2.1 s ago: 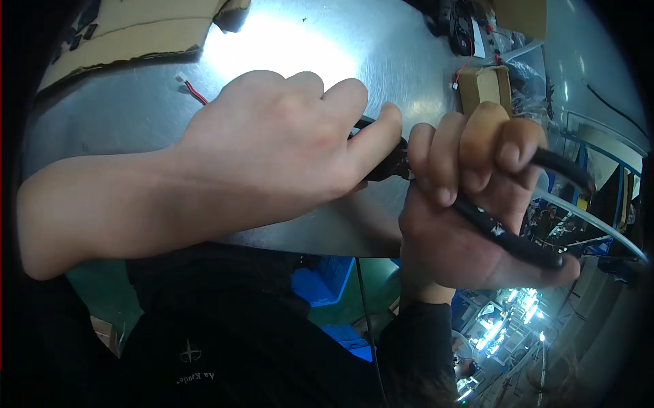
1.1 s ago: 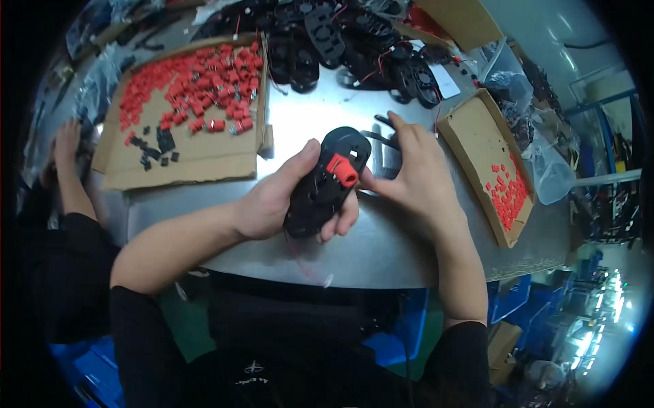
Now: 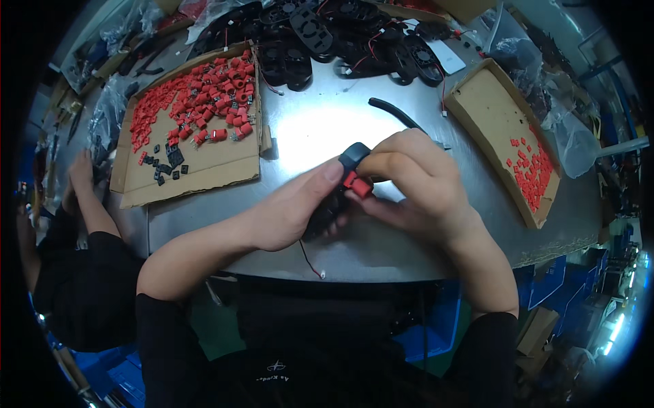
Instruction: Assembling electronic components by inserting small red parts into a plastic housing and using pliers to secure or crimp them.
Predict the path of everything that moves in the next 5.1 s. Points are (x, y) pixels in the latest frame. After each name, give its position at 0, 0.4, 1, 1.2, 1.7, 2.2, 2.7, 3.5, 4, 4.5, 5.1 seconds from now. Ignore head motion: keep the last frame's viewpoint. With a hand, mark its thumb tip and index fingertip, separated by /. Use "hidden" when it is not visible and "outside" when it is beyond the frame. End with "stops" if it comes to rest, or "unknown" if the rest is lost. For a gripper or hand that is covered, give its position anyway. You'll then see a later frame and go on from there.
black-handled cutting pliers: (401, 115) (404, 141) (397, 139) (393, 143) (412, 134) stops
black oval housing with red connector: (333, 192) (336, 201) (342, 206) (340, 202) (216, 81) hidden hidden hidden hidden hidden hidden
black oval plastic housing: hidden hidden hidden hidden hidden (292, 64) (271, 177) (212, 265) (279, 212) (323, 210) (316, 195)
red cylindrical connector with metal pins: hidden hidden hidden hidden hidden hidden hidden (268, 137) (339, 158) (357, 136) (344, 172)
left hand: (337, 162)/(360, 186) (344, 224)/(349, 171) (345, 229)/(354, 178) (341, 224)/(349, 172) (219, 103)/(209, 70) (296, 68)/(285, 50) (282, 203)/(264, 151) (224, 284)/(181, 252) (260, 195)/(253, 148) (311, 232)/(344, 177) (300, 152)/(339, 142)
right hand: (362, 195)/(367, 169) (405, 188)/(396, 105) (380, 168)/(379, 105) (377, 165)/(378, 104) (378, 173)/(380, 116) (368, 166)/(370, 113) (372, 156)/(369, 111) (262, 140)/(267, 125) (341, 161)/(339, 148) (353, 143)/(350, 129) (340, 184)/(346, 164)

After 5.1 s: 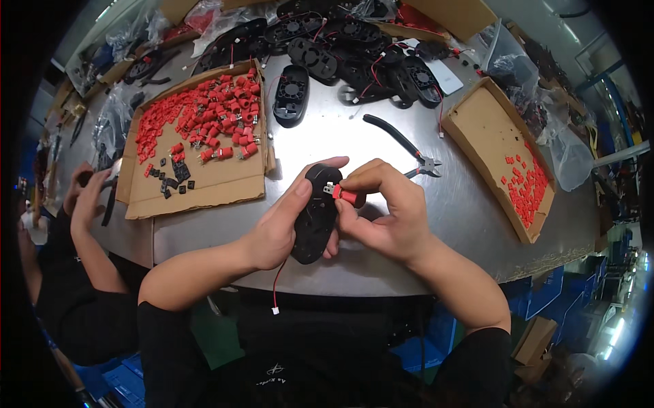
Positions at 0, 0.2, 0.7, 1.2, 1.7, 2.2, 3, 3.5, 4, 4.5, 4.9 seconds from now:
black oval plastic housing: (317, 214) (319, 215) (322, 218) (321, 206) (312, 204) (315, 220) (321, 225) (326, 227) (350, 203) (358, 205) (362, 213)
red cylindrical connector with metal pins: (343, 194) (341, 202) (335, 205) (327, 204) (323, 214) (320, 223) (317, 229) (322, 231) hidden hidden hidden
small red square plate: hidden hidden hidden hidden hidden hidden hidden hidden (147, 173) (147, 173) (191, 168)
left hand: (302, 174)/(340, 163) (309, 172)/(344, 164) (317, 181)/(347, 171) (336, 214)/(343, 176) (312, 227)/(338, 177) (318, 238)/(324, 186) (317, 243)/(317, 205) (323, 244)/(324, 208) (349, 238)/(349, 195) (354, 234)/(364, 183) (354, 228)/(359, 192)
right hand: (339, 205)/(345, 186) (337, 214)/(343, 195) (333, 217)/(338, 199) (337, 218)/(334, 201) (351, 219)/(350, 196) (344, 238)/(341, 226) (341, 201)/(343, 159) (353, 191)/(349, 155) (258, 127)/(253, 117) (197, 144)/(191, 140) (162, 169)/(157, 162)

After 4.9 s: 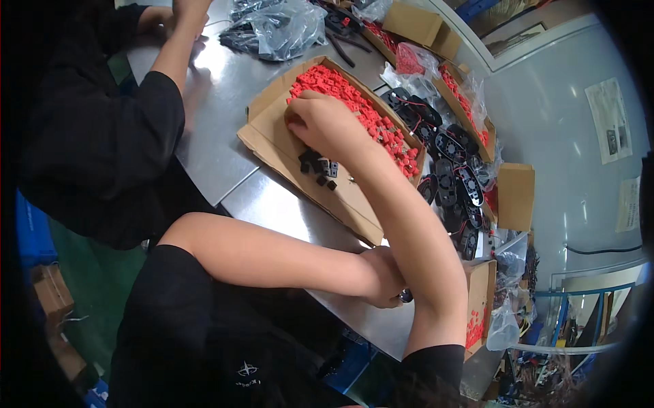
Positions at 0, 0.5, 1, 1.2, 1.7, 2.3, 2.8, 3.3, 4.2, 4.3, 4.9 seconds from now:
black-handled cutting pliers: (438, 276) (438, 276) (438, 276) (438, 276) (438, 276) (438, 276) (438, 276) (438, 276) (470, 281) (471, 294) (441, 302)
black oval plastic housing: (403, 294) (400, 292) (391, 289) (390, 289) (393, 290) (394, 296) (395, 297) (403, 293) (398, 290) (396, 290) (405, 291)
small red square plate: (342, 172) (392, 229) (425, 269) (421, 269) (421, 268) (399, 295) stops
left hand: (393, 300)/(405, 280) (393, 303)/(404, 275) (386, 303)/(399, 279) (385, 302)/(396, 278) (387, 302)/(398, 278) (387, 303)/(399, 278) (387, 303)/(400, 279) (387, 303)/(400, 279) (389, 301)/(396, 276) (388, 301)/(392, 276) (393, 299)/(398, 276)
right hand: (295, 127)/(294, 115) (422, 234)/(426, 231) (428, 273)/(434, 264) (420, 275)/(427, 268) (420, 276)/(423, 270) (400, 305)/(405, 297) (400, 306)/(405, 297) (400, 314)/(403, 296) (487, 276)/(482, 244) (518, 309)/(498, 255) (486, 362)/(481, 279)

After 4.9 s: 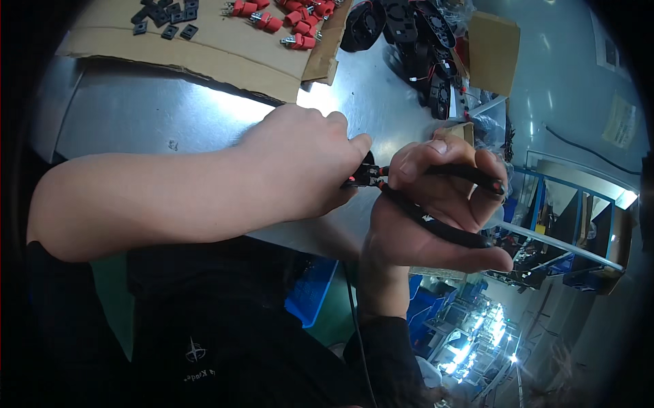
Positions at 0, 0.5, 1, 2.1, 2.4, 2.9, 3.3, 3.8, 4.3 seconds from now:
black-handled cutting pliers: (424, 192) (418, 191) (427, 200) (411, 205) (425, 219) (426, 192) (422, 175) (434, 152) (455, 141)
black oval plastic housing: (358, 170) (358, 170) (361, 170) (358, 170) (359, 167) (345, 180) (342, 189) (340, 193) (338, 198)
small red square plate: (350, 181) (352, 179) hidden hidden (350, 177) (340, 184) (339, 193) (339, 198) hidden
left hand: (342, 185)/(343, 148) (343, 183)/(342, 149) (344, 182)/(341, 148) (337, 181)/(337, 148) (338, 180)/(336, 146) (333, 199)/(342, 153) (322, 203)/(348, 158) (323, 205)/(332, 165) (333, 207)/(333, 173)
right hand: (502, 296)/(500, 154) (493, 307)/(494, 140) (515, 266)/(469, 144) (502, 257)/(411, 148) (496, 263)/(419, 200) (505, 218)/(447, 205) (506, 194)/(451, 194) (511, 161)/(450, 180) (526, 182)/(436, 184)

